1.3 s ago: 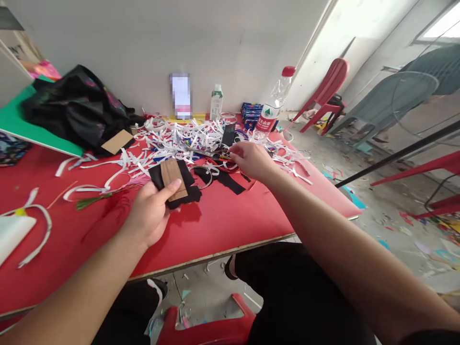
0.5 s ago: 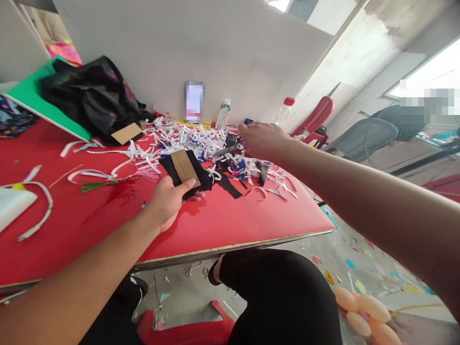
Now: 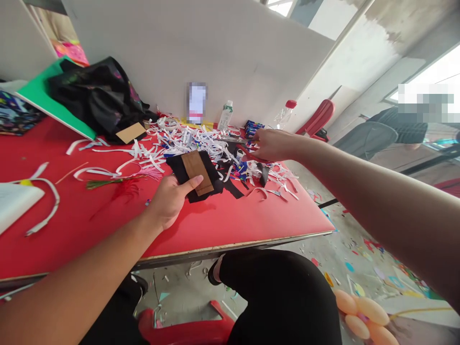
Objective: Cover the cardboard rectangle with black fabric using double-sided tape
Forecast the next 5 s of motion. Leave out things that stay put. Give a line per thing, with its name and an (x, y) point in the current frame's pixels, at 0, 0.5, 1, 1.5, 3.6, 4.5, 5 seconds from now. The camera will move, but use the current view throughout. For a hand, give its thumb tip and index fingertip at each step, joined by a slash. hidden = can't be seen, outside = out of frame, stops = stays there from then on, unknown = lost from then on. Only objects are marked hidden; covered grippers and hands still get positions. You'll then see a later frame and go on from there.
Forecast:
cardboard rectangle on black fabric: (196, 173) (204, 188) (204, 205) (207, 203) (184, 155) (171, 155) (182, 156)
red-handled scissors: (248, 145) (240, 170) (244, 180) (245, 185) (242, 187) (233, 187) (226, 190)
left hand: (207, 174)/(204, 169) (210, 187)/(203, 160) (213, 194)/(206, 186) (215, 190)/(209, 189) (199, 162)/(190, 155) (193, 156)/(183, 158) (203, 155)/(193, 156)
right hand: (242, 157)/(255, 149) (237, 177)/(239, 186) (242, 190)/(249, 186) (248, 193)/(250, 186) (245, 197)/(227, 214) (235, 193)/(215, 214) (226, 195)/(216, 218)

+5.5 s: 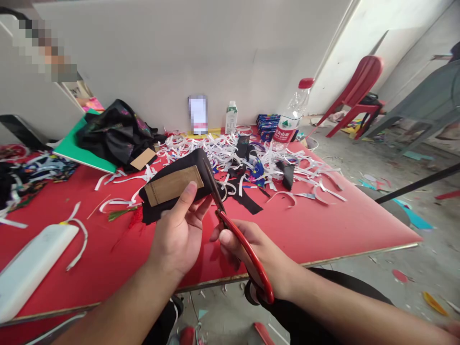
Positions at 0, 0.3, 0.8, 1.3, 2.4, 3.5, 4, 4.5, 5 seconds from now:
cardboard rectangle on black fabric: (175, 185) (174, 184) (174, 186) (178, 185) (183, 189) (187, 192) (188, 193) (184, 192) (190, 195)
red-handled scissors: (223, 217) (223, 216) (224, 215) (226, 214) (230, 213) (235, 209) (237, 209) stops
left hand: (196, 179)/(188, 177) (195, 178)/(188, 179) (197, 180)/(189, 179) (201, 182)/(190, 175) (207, 187)/(193, 176) (214, 191)/(204, 184) (216, 190)/(202, 175) (213, 190)/(195, 171) (217, 194)/(201, 173)
right hand: (216, 229)/(220, 248) (216, 231)/(223, 251) (220, 227)/(230, 252) (223, 227)/(218, 250) (232, 226)/(223, 249) (238, 224)/(227, 246) (244, 220)/(223, 243) (243, 224)/(222, 245) (239, 224)/(227, 248)

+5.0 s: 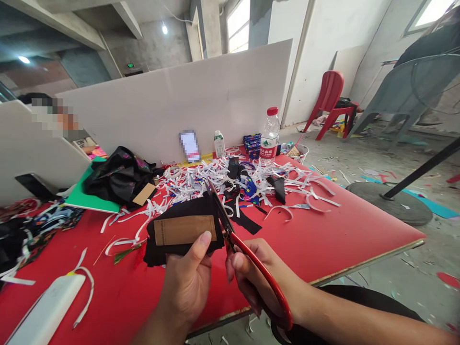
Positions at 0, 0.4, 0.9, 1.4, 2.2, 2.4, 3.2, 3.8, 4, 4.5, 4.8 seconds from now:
red-handled scissors: (232, 237) (234, 239) (239, 234) (256, 248) (246, 261) (247, 260) (245, 262) (244, 263) (243, 263) stops
left hand: (208, 226)/(194, 207) (207, 227)/(192, 204) (212, 229)/(204, 216) (199, 242)/(195, 229) (205, 237)/(204, 222) (204, 237)/(204, 222) (204, 238)/(204, 223) (203, 239)/(205, 224) (205, 239)/(208, 225) (207, 240)/(210, 227) (209, 242)/(211, 228)
right hand: (230, 253)/(228, 279) (237, 252)/(229, 276) (233, 249)/(238, 275) (261, 271)/(267, 281) (243, 287)/(265, 297) (241, 282)/(272, 290) (244, 285)/(263, 298) (241, 286)/(270, 299) (239, 283)/(269, 297) (238, 286)/(270, 299) (235, 276)/(270, 296)

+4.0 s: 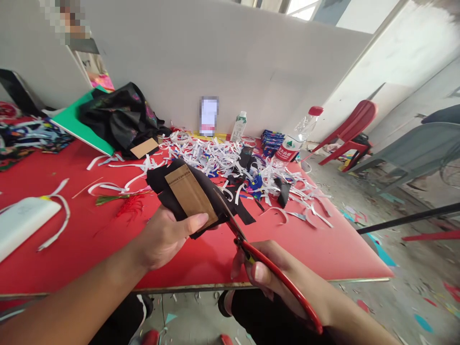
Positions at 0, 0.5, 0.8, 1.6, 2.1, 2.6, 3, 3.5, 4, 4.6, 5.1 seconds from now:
cardboard rectangle on black fabric: (190, 196) (193, 198) (194, 199) (196, 202) (197, 204) (199, 208) (202, 209) (203, 211) (205, 213) (207, 216) (209, 219)
left hand: (211, 209)/(215, 197) (214, 211)/(218, 200) (216, 213)/(220, 201) (220, 217)/(220, 202) (222, 217)/(221, 203) (219, 221)/(222, 208) (221, 225)/(228, 212) (222, 227)/(230, 220) (225, 232)/(235, 224) (229, 236)/(240, 229) (233, 242)/(245, 239)
right hand: (246, 263)/(256, 281) (244, 265)/(257, 284) (243, 254)/(258, 281) (245, 259)/(252, 281) (245, 259)/(255, 280) (244, 263)/(252, 283) (251, 261)/(239, 279) (245, 261)/(251, 282) (244, 258)/(249, 284) (250, 258)/(253, 279) (251, 256)/(247, 277)

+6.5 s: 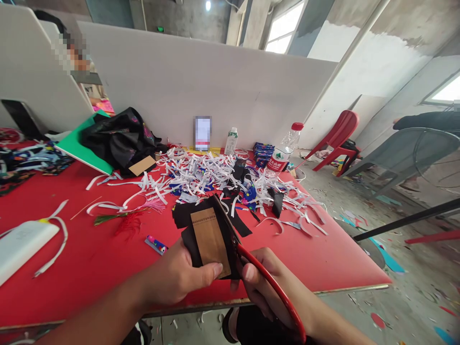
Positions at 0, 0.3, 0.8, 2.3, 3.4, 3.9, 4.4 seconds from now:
cardboard rectangle on black fabric: (210, 241) (208, 240) (210, 242) (208, 238) (210, 249) (210, 253) (209, 255)
left hand: (232, 266)/(244, 252) (232, 264)/(246, 251) (229, 266)/(242, 254) (217, 227)/(220, 221) (222, 234)/(224, 231) (224, 238)/(226, 238) (224, 238)/(225, 236)
right hand: (243, 264)/(253, 287) (242, 263)/(254, 289) (242, 262)/(249, 289) (241, 269)/(253, 295) (247, 272)/(250, 297) (246, 273)/(252, 297) unknown

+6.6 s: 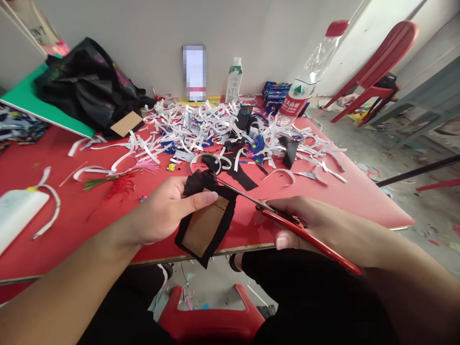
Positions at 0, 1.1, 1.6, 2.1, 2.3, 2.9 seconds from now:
red-handled scissors: (267, 210) (265, 211) (263, 214) (261, 219) stops
left hand: (223, 192)/(223, 201) (217, 198)/(213, 207) (223, 207)/(216, 210) (226, 210)/(224, 210) (226, 210)/(225, 210) (224, 208)/(221, 213)
right hand: (262, 245)/(265, 233) (264, 248)/(279, 248) (259, 253)/(261, 241) (254, 263)/(266, 242) (253, 262)/(267, 247) (255, 261)/(265, 253)

